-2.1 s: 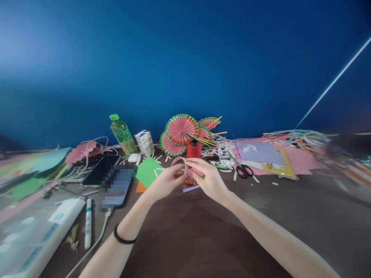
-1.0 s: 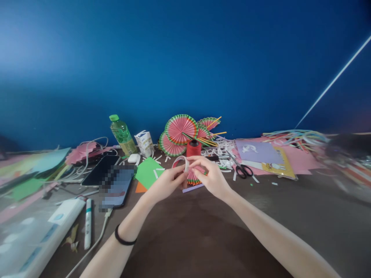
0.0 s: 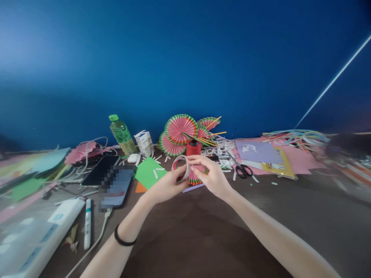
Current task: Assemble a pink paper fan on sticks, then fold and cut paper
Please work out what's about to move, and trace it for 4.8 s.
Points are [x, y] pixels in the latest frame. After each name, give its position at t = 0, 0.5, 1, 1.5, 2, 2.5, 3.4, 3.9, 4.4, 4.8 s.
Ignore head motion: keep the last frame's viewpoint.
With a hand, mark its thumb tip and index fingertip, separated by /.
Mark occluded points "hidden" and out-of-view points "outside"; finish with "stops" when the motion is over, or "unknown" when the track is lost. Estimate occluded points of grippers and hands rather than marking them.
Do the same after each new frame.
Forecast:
pink pleated paper fan with green edge: [194, 177] [194, 177] [194, 177] [194, 177] [194, 177] [189, 174] [185, 177] [183, 166] [178, 165] [183, 165]
roll of white double-sided tape: [181, 167] [181, 166] [181, 167] [179, 167] [171, 162] [157, 170] [152, 176] stops
strip of white double-sided tape: hidden hidden hidden [190, 163] [192, 158] [187, 156] [190, 146] [191, 146] [180, 168] [184, 169]
left hand: [191, 181]/[194, 174] [183, 172]/[189, 171] [182, 172]/[189, 171] [180, 172]/[187, 168] [170, 163]/[177, 161] [168, 170]/[167, 170] [185, 175]/[185, 160] [186, 167]/[183, 164] [182, 166]/[177, 160] [185, 167]/[185, 160]
right hand: [194, 169]/[187, 164] [194, 166]/[196, 167] [195, 165]/[197, 167] [194, 167]/[197, 170] [201, 157]/[202, 157] [199, 176]/[191, 160] [191, 170]/[197, 154] [193, 167]/[199, 154] [189, 169]/[193, 171] [194, 168]/[197, 171]

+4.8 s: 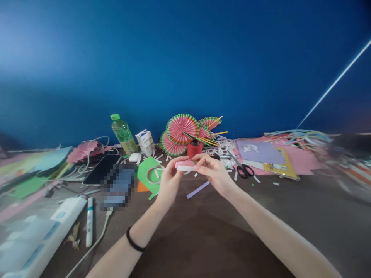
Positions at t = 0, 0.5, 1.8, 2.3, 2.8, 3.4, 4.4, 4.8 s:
pink pleated paper fan with green edge: [185, 164] [188, 166] [190, 170] [189, 170] [190, 171] [190, 169] [187, 163] [188, 166]
left hand: [187, 166]/[187, 159] [190, 170]/[193, 162] [193, 173]/[197, 165] [195, 174]/[198, 165] [195, 174]/[198, 166] [197, 175]/[199, 164] [188, 167]/[189, 156] [190, 168]/[191, 158]

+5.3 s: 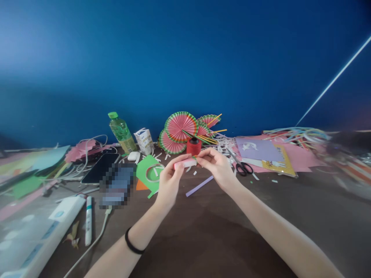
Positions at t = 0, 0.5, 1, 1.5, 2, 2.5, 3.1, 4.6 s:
pink pleated paper fan with green edge: [186, 163] [185, 163] [188, 162] [188, 170] [189, 175] [194, 175] [196, 177] [201, 180]
strip of white double-sided tape: [190, 163] [189, 163] [189, 162] [190, 166] [192, 170] [196, 175] [199, 176] [202, 178]
left hand: [183, 163]/[188, 157] [183, 161]/[188, 158] [184, 164]/[185, 158] [187, 163]/[186, 160] [189, 165]/[190, 155] [191, 170]/[190, 150] [194, 172]/[188, 169] [193, 178]/[192, 171]
right hand: [196, 159]/[199, 158] [197, 159]/[197, 158] [196, 160]/[199, 161] [197, 165]/[189, 161] [194, 167]/[183, 161] [196, 168]/[194, 168] [196, 169]/[196, 169] [200, 171]/[200, 172]

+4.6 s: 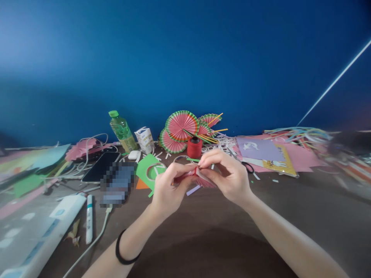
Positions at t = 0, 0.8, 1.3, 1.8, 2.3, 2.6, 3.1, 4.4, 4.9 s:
pink pleated paper fan with green edge: [203, 178] [205, 179] [205, 179] [206, 180] [204, 178] [206, 180] [207, 180] [214, 190] [213, 192]
strip of white double-sided tape: [204, 177] hidden hidden hidden hidden hidden hidden [218, 190] [216, 192]
left hand: [195, 176]/[194, 170] [197, 179]/[201, 176] [197, 180]/[203, 178] [196, 180]/[200, 177] [196, 179]/[198, 176] [198, 179]/[201, 178] [199, 180]/[203, 179] [207, 181]/[205, 177] [208, 182]/[205, 178]
right hand: [202, 170]/[203, 171] [210, 173]/[204, 174] [210, 172]/[204, 176] [210, 172]/[205, 176] [209, 174]/[207, 176] [208, 175]/[206, 175] [211, 174]/[207, 178] [211, 180]/[210, 180] [210, 179]/[210, 181]

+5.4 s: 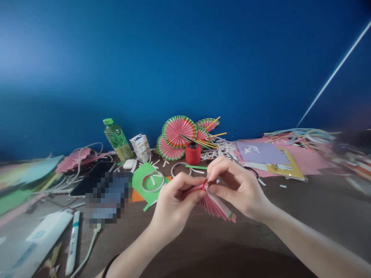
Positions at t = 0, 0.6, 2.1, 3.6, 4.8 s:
left hand: [208, 192]/[205, 187] [207, 194]/[208, 191] [206, 196]/[205, 191] [207, 196]/[205, 190] [202, 197]/[206, 190]
right hand: [209, 188]/[212, 184] [209, 192]/[208, 183] [211, 190]/[211, 195] stops

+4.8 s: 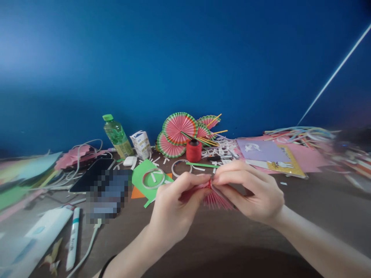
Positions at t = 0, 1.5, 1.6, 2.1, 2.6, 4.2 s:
pink pleated paper fan with green edge: [216, 198] [216, 199] [216, 199] [218, 200] [212, 190] [197, 168]
strip of white double-sided tape: hidden hidden hidden [225, 197] [217, 183] hidden
left hand: [207, 191]/[211, 184] [207, 190]/[211, 186] [207, 190]/[212, 185] [210, 191]/[212, 185] [202, 180]/[200, 175] [183, 168]/[184, 160]
right hand: [220, 182]/[216, 186] [220, 184]/[216, 189] [221, 184]/[216, 189] [221, 184]/[218, 190] [224, 180]/[221, 186] [229, 151]/[229, 157]

